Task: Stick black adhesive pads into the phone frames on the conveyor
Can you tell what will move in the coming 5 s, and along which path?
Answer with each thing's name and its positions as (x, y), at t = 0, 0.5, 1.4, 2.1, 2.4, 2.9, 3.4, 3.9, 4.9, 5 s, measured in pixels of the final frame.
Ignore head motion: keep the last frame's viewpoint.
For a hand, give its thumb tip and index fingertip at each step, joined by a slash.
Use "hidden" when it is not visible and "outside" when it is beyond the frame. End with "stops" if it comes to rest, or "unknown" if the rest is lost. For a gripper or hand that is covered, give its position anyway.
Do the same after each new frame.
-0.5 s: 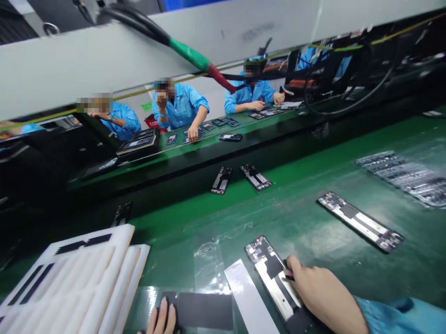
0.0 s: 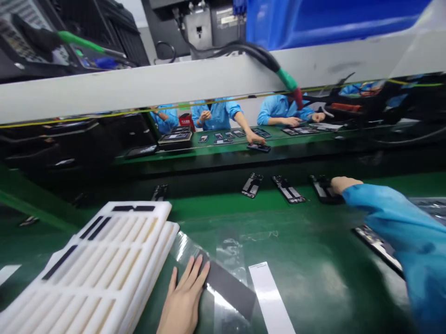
black tweezers: hidden hidden (274, 290) (277, 238) (252, 208) (248, 215) (247, 216) (255, 232) (268, 230) (259, 236)
black phone frame: (324, 189) (328, 187) (336, 182) (336, 182) (336, 182) (336, 182) (336, 182) hidden hidden hidden
black phone frame: (288, 189) (292, 220) (305, 311) (299, 304) stops
clear film strip with black adhesive pads: (222, 283) (233, 285) (242, 290) (239, 323) (243, 325) stops
bunch of black flex strips: hidden hidden hidden (213, 285) (220, 238) (216, 239) (217, 234) (228, 250) (224, 271) (203, 278)
left hand: (188, 285)/(209, 264) (210, 269)/(226, 257) outside/(239, 286) (212, 288)/(217, 277) (215, 245)/(226, 232) (219, 245)/(231, 232) (218, 242)/(230, 230) (230, 250)/(237, 250) (222, 268)/(229, 254) (210, 279)/(214, 261)

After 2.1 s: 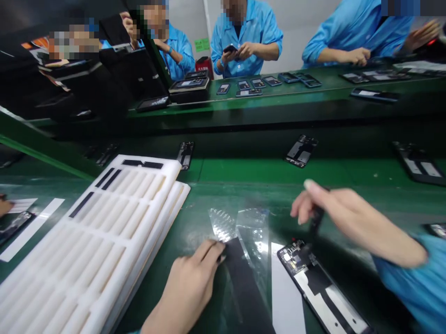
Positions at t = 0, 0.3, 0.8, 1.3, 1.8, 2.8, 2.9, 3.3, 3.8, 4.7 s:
black tweezers: (315, 225) (278, 180) (270, 188) (269, 188) (283, 213) (315, 220) (293, 221) (247, 224) (254, 224) (275, 258)
bunch of black flex strips: (222, 252) (233, 206) (229, 206) (230, 202) (243, 225) (235, 247) (211, 247) (217, 254) (217, 251) (224, 264)
left hand: (220, 256)/(227, 245) (227, 213)/(241, 202) (231, 212)/(246, 201) (230, 210)/(246, 200) (246, 226)/(254, 226) (234, 245)/(243, 229) (219, 251)/(225, 231) (200, 274)/(225, 247) (210, 265)/(227, 242) (230, 265)/(244, 251)
right hand: (298, 187)/(297, 218) (276, 165)/(269, 182) (266, 184)/(262, 192) (265, 186)/(259, 192) (272, 200)/(260, 208) (300, 220)/(280, 218) unknown

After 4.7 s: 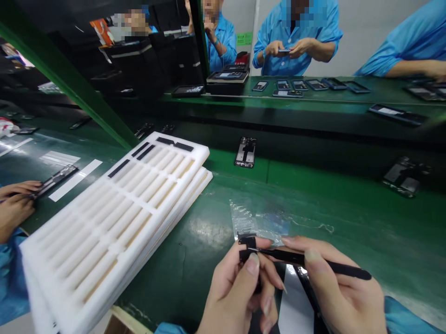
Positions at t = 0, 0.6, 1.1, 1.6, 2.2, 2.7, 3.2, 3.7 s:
black tweezers: (310, 262) (445, 218) (338, 248) (340, 261) (335, 257) (348, 266) (344, 268) (362, 280)
black phone frame: (317, 302) (317, 302) (317, 302) (317, 302) (317, 302) (317, 302) (317, 302) (331, 319)
bunch of black flex strips: (248, 252) (236, 245) (280, 262) hidden hidden (260, 264) (282, 298) outside
left hand: (256, 255)/(271, 246) (241, 240)/(243, 226) (260, 268)/(288, 255) (268, 269)/(291, 258) (264, 271)/(290, 257) (259, 276)/(277, 249) unknown
right hand: (306, 253)/(285, 246) outside/(416, 216) (333, 239)/(319, 248) (326, 258)/(316, 255) (323, 255)/(307, 247) (340, 259)/(317, 254) (335, 263)/(317, 258) (354, 272)/(333, 267)

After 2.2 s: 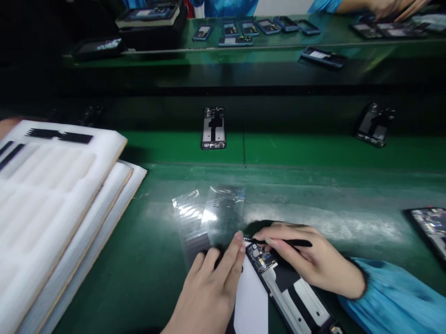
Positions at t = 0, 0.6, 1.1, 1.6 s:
black tweezers: (282, 242) (296, 245) (293, 248) (308, 262)
bunch of black flex strips: hidden (202, 280) (229, 311) outside
left hand: (216, 274)/(244, 247) (205, 289)/(220, 254) unknown
right hand: (272, 242)/(254, 238) (288, 241)/(269, 237) (284, 245)/(268, 242) (300, 258)/(280, 255)

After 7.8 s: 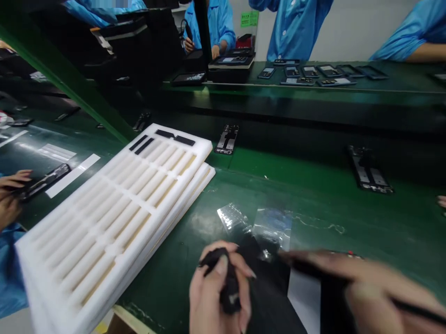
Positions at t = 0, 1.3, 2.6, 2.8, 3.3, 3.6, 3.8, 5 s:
black tweezers: (362, 292) (323, 212) (410, 247) (353, 272) (351, 271) (350, 270) (350, 268) (401, 267)
bunch of black flex strips: (224, 276) (258, 235) (259, 264) (277, 285) (294, 289) (298, 288) (298, 288) (288, 296)
left hand: (223, 252)/(232, 248) (271, 235)/(271, 233) (274, 275)/(278, 260) (271, 296)/(288, 270) (271, 285)/(291, 260) (274, 278)/(292, 259) (275, 278)/(292, 258) (293, 294)/(291, 268)
right hand: (334, 259)/(307, 247) (326, 204)/(304, 223) (399, 247)/(362, 255) (353, 263)/(335, 269) (343, 268)/(329, 263) (342, 267)/(329, 260) (341, 269)/(329, 260) (401, 258)/(369, 257)

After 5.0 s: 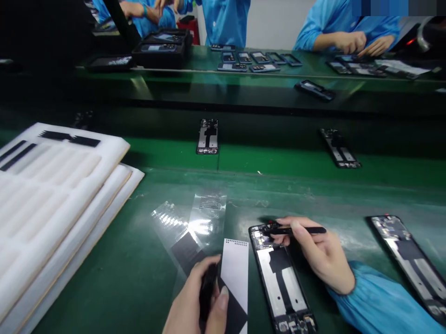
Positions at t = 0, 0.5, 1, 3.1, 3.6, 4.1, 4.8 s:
black tweezers: (294, 230) (291, 232) (311, 219) hidden hidden hidden (207, 222)
black phone frame: (280, 280) (280, 280) (280, 271) (312, 149) (315, 151) stops
black phone frame: (339, 148) (339, 148) (339, 148) (339, 148) (369, 157) (271, 281) (271, 281)
bunch of black flex strips: (208, 292) hidden hidden hidden hidden (159, 280) (185, 274)
right hand: (292, 223)/(277, 228) (286, 228)/(275, 233) (312, 214)/(286, 209) (325, 145)/(325, 140) (353, 153)/(349, 159) (259, 246)/(264, 263) (201, 218)/(202, 229)

